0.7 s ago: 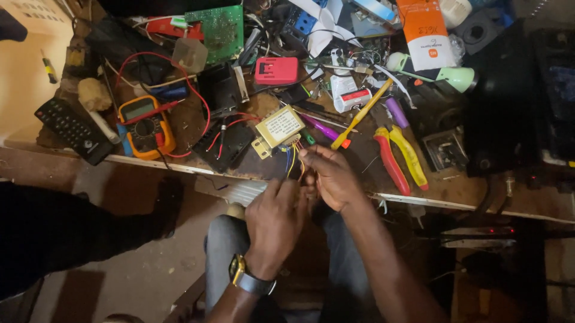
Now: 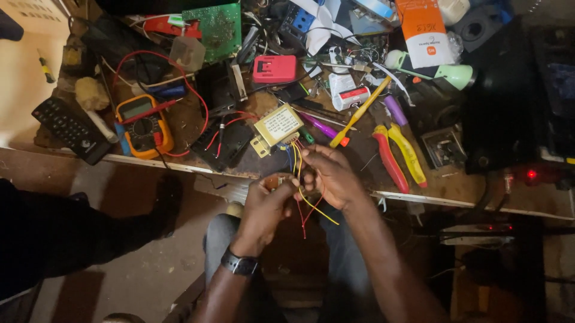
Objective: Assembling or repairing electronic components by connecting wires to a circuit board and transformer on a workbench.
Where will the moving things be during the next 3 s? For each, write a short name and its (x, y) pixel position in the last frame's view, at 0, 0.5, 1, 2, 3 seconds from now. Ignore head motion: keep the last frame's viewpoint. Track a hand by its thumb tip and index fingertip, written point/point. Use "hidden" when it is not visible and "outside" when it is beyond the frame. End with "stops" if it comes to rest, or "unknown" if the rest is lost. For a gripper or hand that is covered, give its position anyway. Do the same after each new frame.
small brown circuit board: (275, 182) (278, 183) (285, 189) (278, 185) (279, 184)
right hand: (301, 153)/(301, 155) (298, 164)/(296, 154) (300, 163)/(296, 155) (300, 169)/(299, 166) (297, 164)/(294, 164)

